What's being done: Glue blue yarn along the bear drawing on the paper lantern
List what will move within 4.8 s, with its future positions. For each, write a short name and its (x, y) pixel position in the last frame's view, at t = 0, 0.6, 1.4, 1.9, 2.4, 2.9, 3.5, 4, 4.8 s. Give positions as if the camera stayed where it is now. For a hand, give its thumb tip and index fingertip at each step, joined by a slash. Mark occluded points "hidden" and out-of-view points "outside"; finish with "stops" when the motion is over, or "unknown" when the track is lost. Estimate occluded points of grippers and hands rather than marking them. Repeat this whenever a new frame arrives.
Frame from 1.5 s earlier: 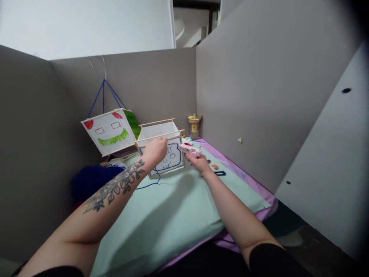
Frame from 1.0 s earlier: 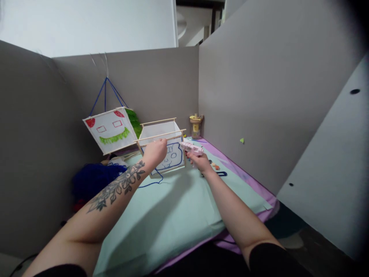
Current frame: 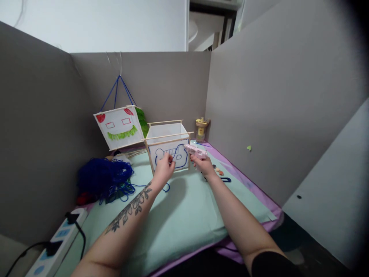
pink hot glue gun: (197, 152) (196, 153) (194, 154) (192, 156) (193, 154) (193, 155) (197, 153) (201, 158) (177, 181)
blue yarn strand: (174, 157) (175, 160) (175, 161) (176, 161) (174, 161) (174, 161) (173, 161) (174, 162) (163, 188)
left hand: (173, 162)/(173, 160) (174, 163)/(175, 161) (174, 165)/(176, 163) (175, 166)/(176, 163) (174, 165)/(175, 163) (173, 165)/(174, 162) (173, 165)/(174, 162) (173, 165)/(170, 160) (181, 159)/(184, 155)
right hand: (191, 156)/(192, 160) (189, 157)/(192, 162) (189, 159)/(190, 162) (187, 161)/(190, 164) (188, 159)/(190, 163) (188, 160)/(190, 164) (190, 158)/(192, 161) (195, 163)/(198, 167) (183, 191)/(189, 185)

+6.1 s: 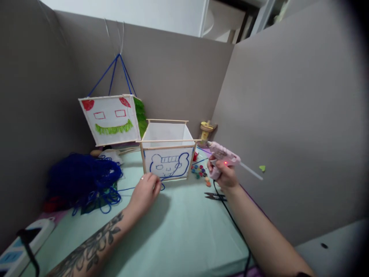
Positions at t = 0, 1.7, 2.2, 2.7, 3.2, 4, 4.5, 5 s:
pink hot glue gun: (223, 155) (203, 176) (202, 175) (201, 175) (201, 176) (203, 175) (202, 177) (205, 173)
blue yarn strand: (162, 180) (140, 174) (140, 174) (139, 174) stops
left hand: (160, 184)/(159, 187) (143, 175)/(137, 167) (143, 176)/(137, 167) (141, 176)/(136, 167) (140, 176)/(134, 167) stops
right hand: (214, 162)/(208, 160) (203, 181)/(202, 181) (202, 180)/(201, 180) (201, 179)/(200, 179) (203, 181)/(201, 182) (204, 180)/(203, 180) (203, 182)/(202, 182) (203, 179)/(202, 177)

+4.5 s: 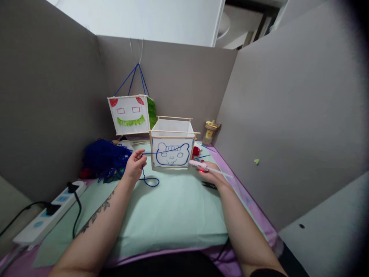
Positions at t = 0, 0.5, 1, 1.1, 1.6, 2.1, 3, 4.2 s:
pink hot glue gun: (200, 166) (203, 163) (201, 162) (202, 162) (201, 162) (200, 160) (198, 157) hidden
right hand: (201, 170)/(200, 171) (201, 168)/(200, 166) (200, 167)/(199, 165) (200, 167)/(199, 164) (199, 166)/(200, 165) (199, 164)/(199, 163) (197, 161)/(196, 162) unknown

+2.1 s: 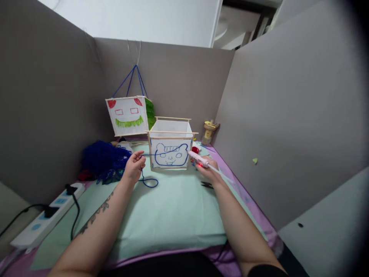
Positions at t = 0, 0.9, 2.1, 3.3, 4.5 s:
pink hot glue gun: (199, 160) (197, 157) hidden (200, 164) (197, 171)

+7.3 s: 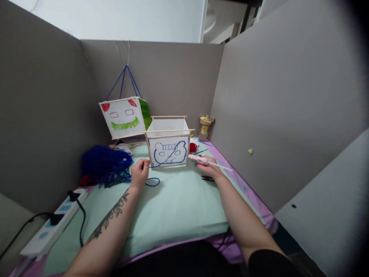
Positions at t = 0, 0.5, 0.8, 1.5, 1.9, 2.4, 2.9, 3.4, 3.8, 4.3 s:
pink hot glue gun: (199, 160) (199, 160) (199, 158) (200, 156) (199, 155) (201, 157) (192, 165) (188, 165) stops
left hand: (148, 161)/(150, 165) (148, 161)/(150, 164) (148, 161)/(150, 165) (148, 161)/(150, 164) (148, 161)/(151, 165) (145, 158)/(147, 162) stops
right hand: (200, 165)/(199, 164) (199, 165)/(198, 164) (198, 162)/(197, 161) (197, 160)/(198, 160) (195, 158)/(197, 159) (198, 162)/(198, 160) (193, 170)/(192, 171) (189, 169)/(186, 170) stops

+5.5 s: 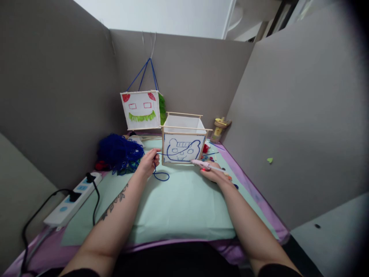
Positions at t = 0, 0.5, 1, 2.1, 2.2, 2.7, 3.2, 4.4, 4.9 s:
pink hot glue gun: hidden hidden (204, 163) (213, 165) (210, 164) (194, 156) (193, 157) (195, 156) (198, 155)
blue yarn strand: (160, 154) (159, 151) (161, 161) (174, 165) (179, 166) (177, 167) (179, 171) stops
left hand: (158, 149)/(159, 150) (159, 151)/(158, 149) (166, 166)/(165, 157) (176, 165)/(171, 161) (178, 166)/(176, 164) (174, 167)/(176, 168) (177, 172)/(178, 173) stops

